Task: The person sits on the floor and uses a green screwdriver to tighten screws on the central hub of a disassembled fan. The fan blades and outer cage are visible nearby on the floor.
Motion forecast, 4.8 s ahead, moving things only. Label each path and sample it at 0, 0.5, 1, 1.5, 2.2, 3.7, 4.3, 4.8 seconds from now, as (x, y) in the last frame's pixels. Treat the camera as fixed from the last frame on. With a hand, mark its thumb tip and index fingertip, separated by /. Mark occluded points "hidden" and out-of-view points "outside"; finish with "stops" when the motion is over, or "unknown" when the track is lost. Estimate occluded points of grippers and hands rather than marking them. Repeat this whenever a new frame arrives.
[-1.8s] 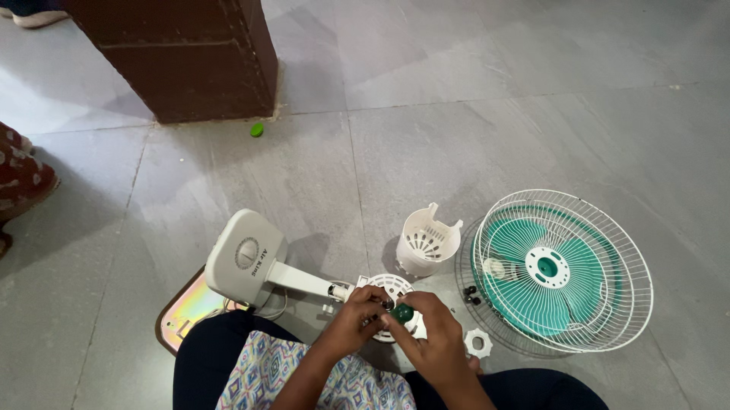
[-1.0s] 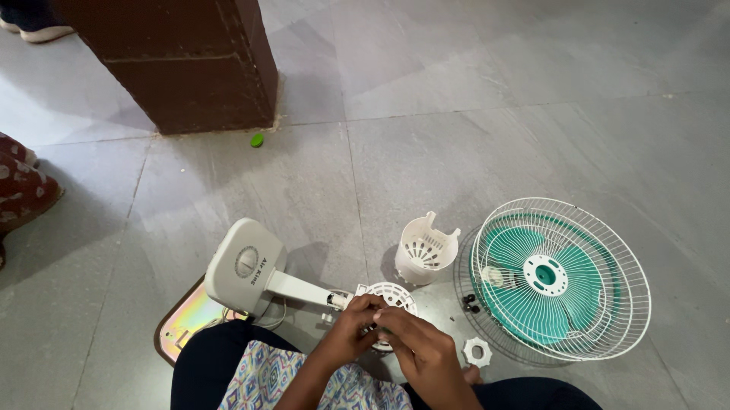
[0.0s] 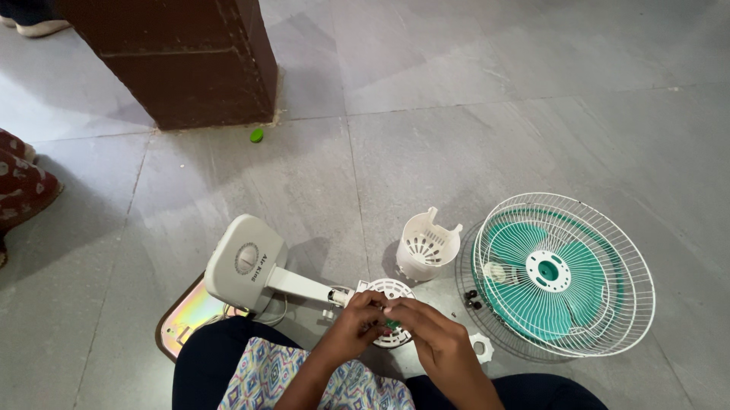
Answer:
right hand: (407, 328)/(390, 308) (403, 330)/(388, 308) (394, 332)/(379, 302) (396, 328)/(388, 303) (393, 324)/(391, 300) (395, 329)/(388, 306) (387, 329)/(387, 307) (386, 323)/(390, 303)

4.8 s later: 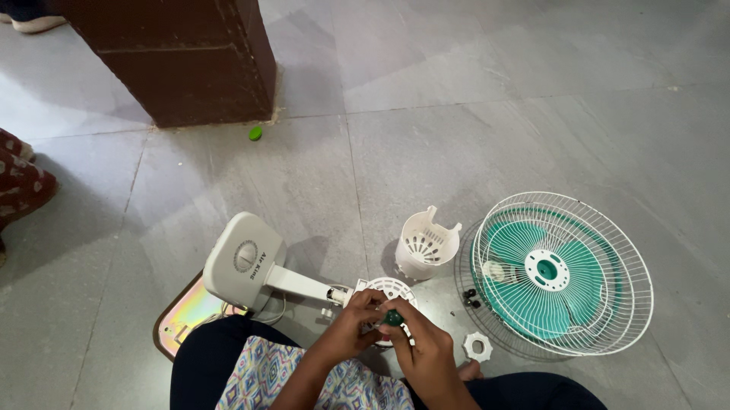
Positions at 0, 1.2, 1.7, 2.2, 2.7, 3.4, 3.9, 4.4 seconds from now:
green-handled screwdriver: (392, 318) (394, 330) (400, 317) (400, 331) (490, 355) (406, 325) stops
white fan stand with motor hub: (300, 284) (299, 283) (298, 286) (297, 294) stops
left hand: (386, 339)/(393, 321) (384, 338)/(393, 320) (384, 339)/(392, 321) (386, 339)/(392, 320) (386, 345)/(390, 331) (382, 335)/(384, 317) (383, 341)/(383, 313) (360, 338)/(348, 289)
right hand: (385, 323)/(389, 303) (391, 339)/(383, 319) (385, 324)/(397, 302) (388, 338)/(391, 320) (513, 315)/(513, 317) (384, 319)/(392, 290) (384, 325)/(389, 299) (383, 324)/(390, 300)

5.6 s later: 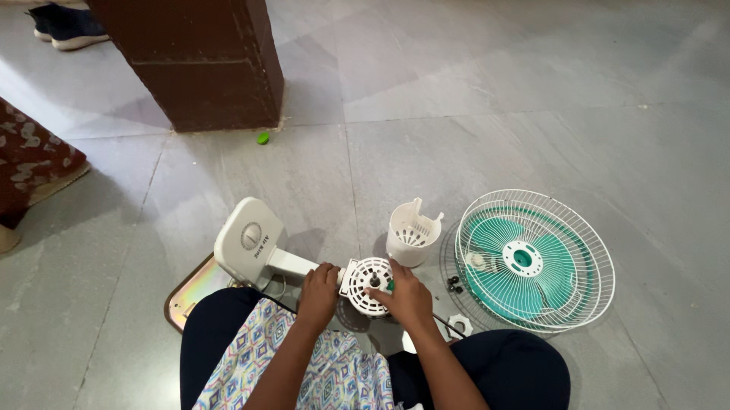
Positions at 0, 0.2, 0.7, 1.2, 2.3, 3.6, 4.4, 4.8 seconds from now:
green-handled screwdriver: (392, 286) (394, 284) (400, 284) (437, 279) hidden (412, 307) stops
left hand: (336, 289)/(337, 267) (337, 288)/(337, 270) (342, 292)/(343, 273) (359, 310)/(352, 265) (357, 312)/(351, 270) (358, 312)/(354, 274) stops
right hand: (366, 293)/(391, 259) (367, 294)/(392, 260) (374, 298)/(396, 261) (416, 274)/(423, 254) (422, 299)/(424, 291) (362, 302)/(362, 283) (363, 302)/(364, 284) (361, 313)/(362, 281)

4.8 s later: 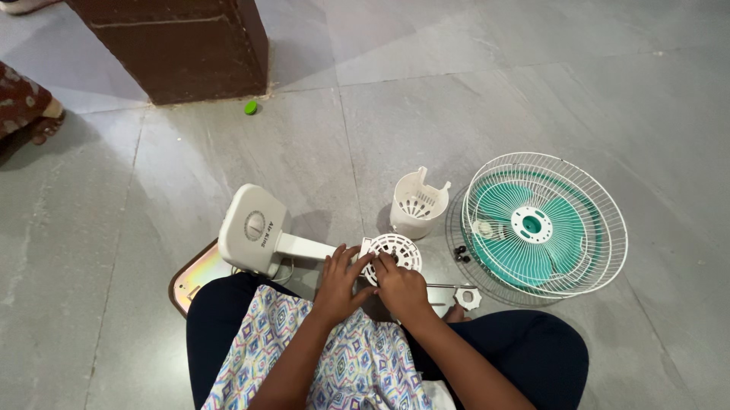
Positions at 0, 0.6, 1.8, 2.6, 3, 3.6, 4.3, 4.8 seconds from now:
green-handled screwdriver: (433, 285) (433, 285) (418, 270) (416, 266) (408, 267) stops
left hand: (375, 291)/(370, 253) (374, 291)/(373, 254) (372, 291)/(375, 257) (371, 295)/(361, 250) (373, 289)/(357, 258) (367, 270)/(363, 265) stops
right hand: (377, 290)/(377, 258) (377, 291)/(377, 261) (394, 266)/(398, 259) (399, 265)/(400, 248) (387, 267)/(391, 252) stops

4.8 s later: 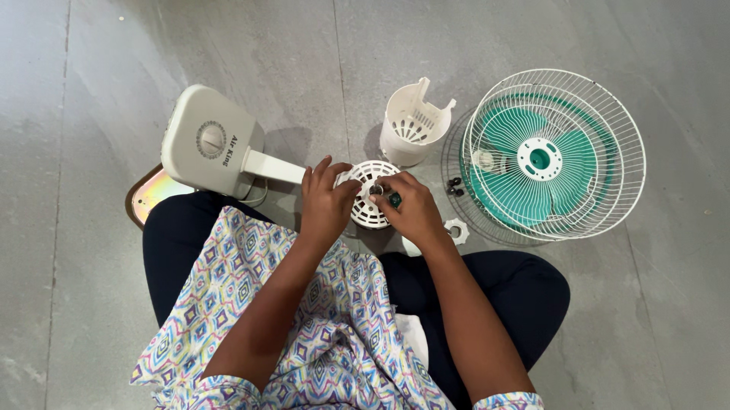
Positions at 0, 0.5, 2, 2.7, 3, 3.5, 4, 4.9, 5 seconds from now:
green-handled screwdriver: (395, 199) (395, 198) (397, 201) (404, 208) (397, 221) (363, 185) stops
left hand: (355, 191)/(357, 185) (355, 195)/(355, 187) (354, 209)/(356, 182) (352, 211)/(353, 188) (354, 211)/(354, 187) (353, 209)/(339, 174) stops
right hand: (372, 198)/(378, 184) (372, 198)/(378, 183) (371, 200)/(377, 185) (376, 204)/(384, 190) (406, 192)/(407, 180) (379, 165)/(383, 164) (375, 163)/(376, 167) (370, 164)/(369, 173) (370, 164)/(369, 173)

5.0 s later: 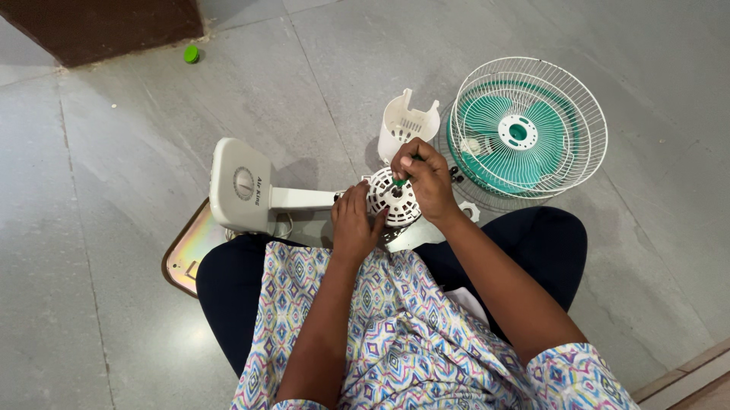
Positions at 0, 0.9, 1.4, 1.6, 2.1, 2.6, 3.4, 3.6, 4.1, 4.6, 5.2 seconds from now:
green-handled screwdriver: (400, 180) (400, 182) (398, 180) (397, 178) (397, 164) (406, 165) (400, 172) stops
right hand: (405, 160)/(406, 168) (407, 161)/(407, 170) (401, 156)/(400, 165) (397, 160)/(398, 165) (388, 171)/(389, 146) (399, 174)/(400, 148) (396, 180)/(395, 157) stops

